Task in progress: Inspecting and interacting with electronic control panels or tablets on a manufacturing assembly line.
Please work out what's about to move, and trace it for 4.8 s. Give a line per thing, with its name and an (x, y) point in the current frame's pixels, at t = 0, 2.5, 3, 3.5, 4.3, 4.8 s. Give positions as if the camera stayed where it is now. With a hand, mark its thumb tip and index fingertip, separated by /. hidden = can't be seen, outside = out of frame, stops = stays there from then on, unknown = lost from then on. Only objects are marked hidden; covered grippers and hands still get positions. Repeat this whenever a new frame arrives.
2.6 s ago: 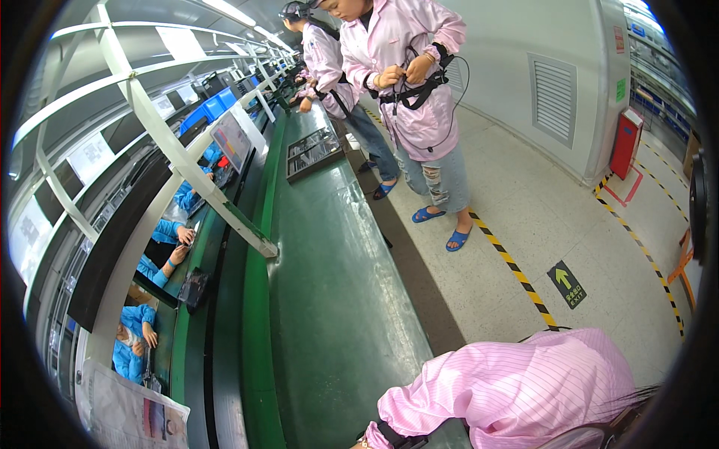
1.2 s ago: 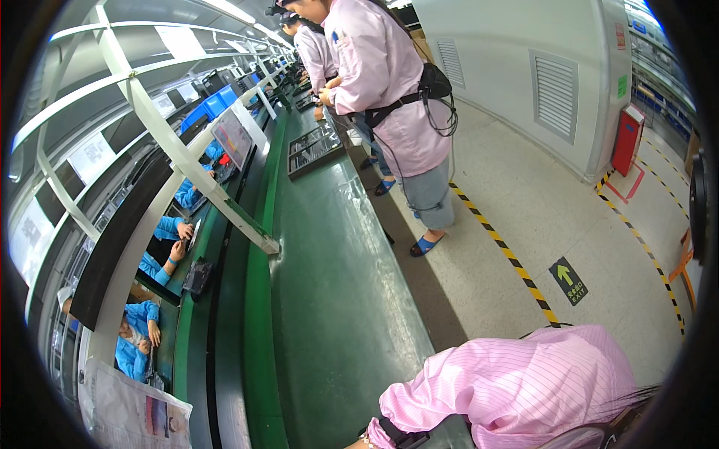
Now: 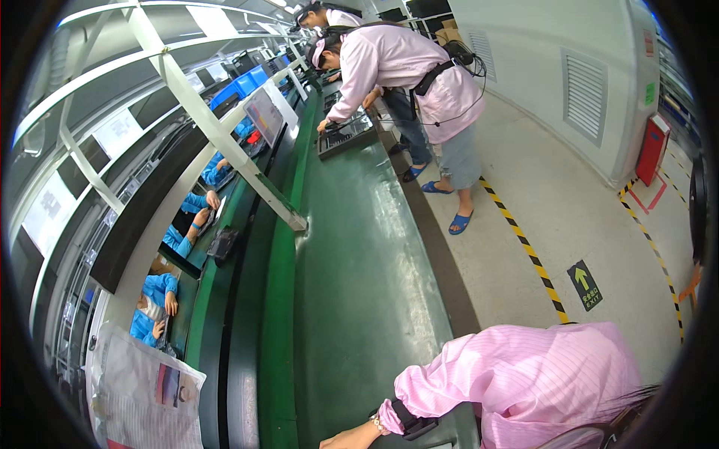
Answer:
right hand: outside outside outside outside outside (327, 444)/(312, 442)

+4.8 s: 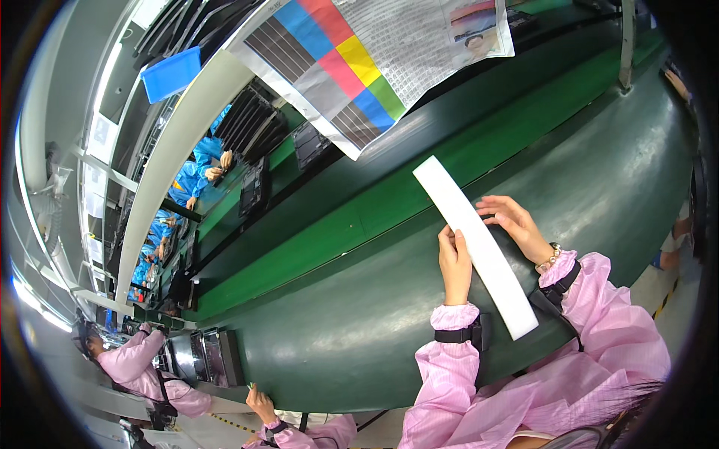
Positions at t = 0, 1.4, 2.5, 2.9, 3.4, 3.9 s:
white foam strip: (479, 245) (480, 241) (475, 247) (471, 251) (474, 240) (455, 211)
left hand: (460, 234)/(454, 227) (477, 237)/(468, 230) (465, 243)/(462, 236) stops
right hand: (500, 220)/(486, 203) (489, 237)/(480, 219) (477, 240)/(470, 220) (471, 242)/(463, 224) (474, 242)/(466, 230) (477, 239)/(469, 231)

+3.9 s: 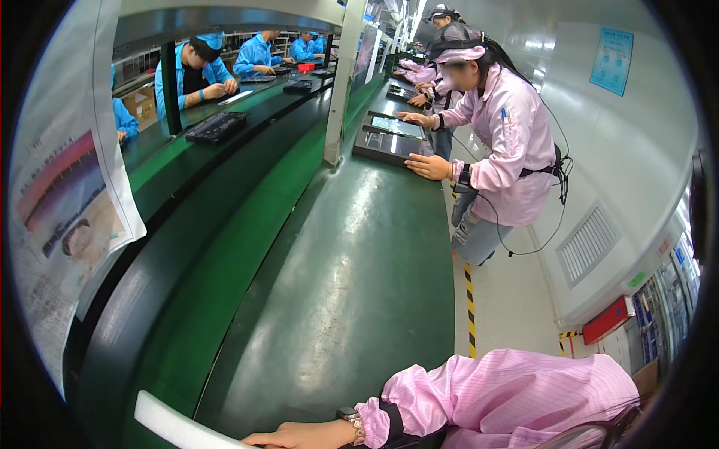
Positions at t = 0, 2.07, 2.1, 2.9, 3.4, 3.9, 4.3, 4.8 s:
white foam strip: (213, 440) outside outside outside outside stops

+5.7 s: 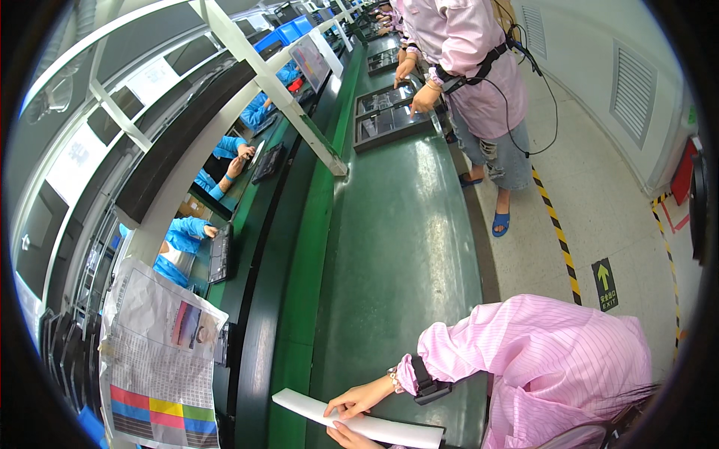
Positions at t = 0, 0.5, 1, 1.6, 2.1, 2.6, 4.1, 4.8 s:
white foam strip: (355, 423) (356, 424) (356, 423) (357, 420) (362, 423) (363, 446) outside (401, 403)
black two-slot tray: (391, 116) (391, 116) (391, 116) (391, 116) (402, 231) (396, 342) (399, 379) (399, 379)
left hand: (338, 428)/(338, 423) (338, 428)/(338, 423) (338, 428)/(337, 423) (339, 425)/(335, 422) (350, 440)/(330, 438) outside outside outside

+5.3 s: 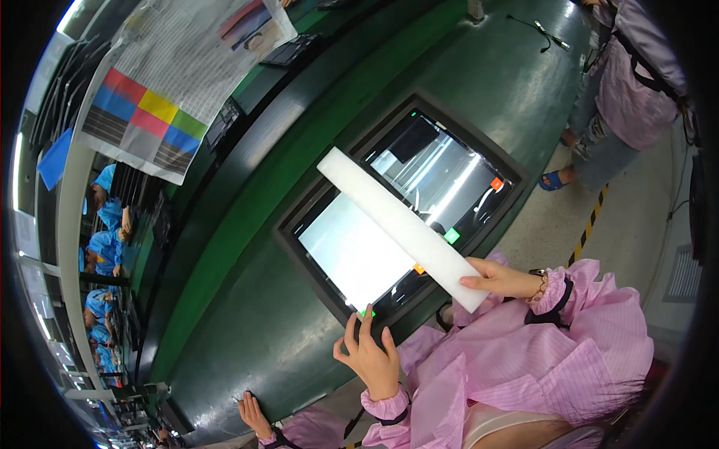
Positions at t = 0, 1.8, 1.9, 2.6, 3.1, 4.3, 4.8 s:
white foam strip: (404, 227) (485, 109) stops
black tablet: (357, 253) (357, 253) (357, 253) (357, 253) (357, 253) (338, 281) (362, 278)
left hand: (384, 331)/(370, 317) (325, 280)/(308, 265) (326, 281)/(308, 265) unknown
right hand: (463, 283)/(456, 281) (461, 184)/(449, 166) (460, 195)/(449, 179) (433, 197)/(426, 181) (411, 190)/(402, 170) (344, 233)/(339, 239) (330, 184)/(297, 156)

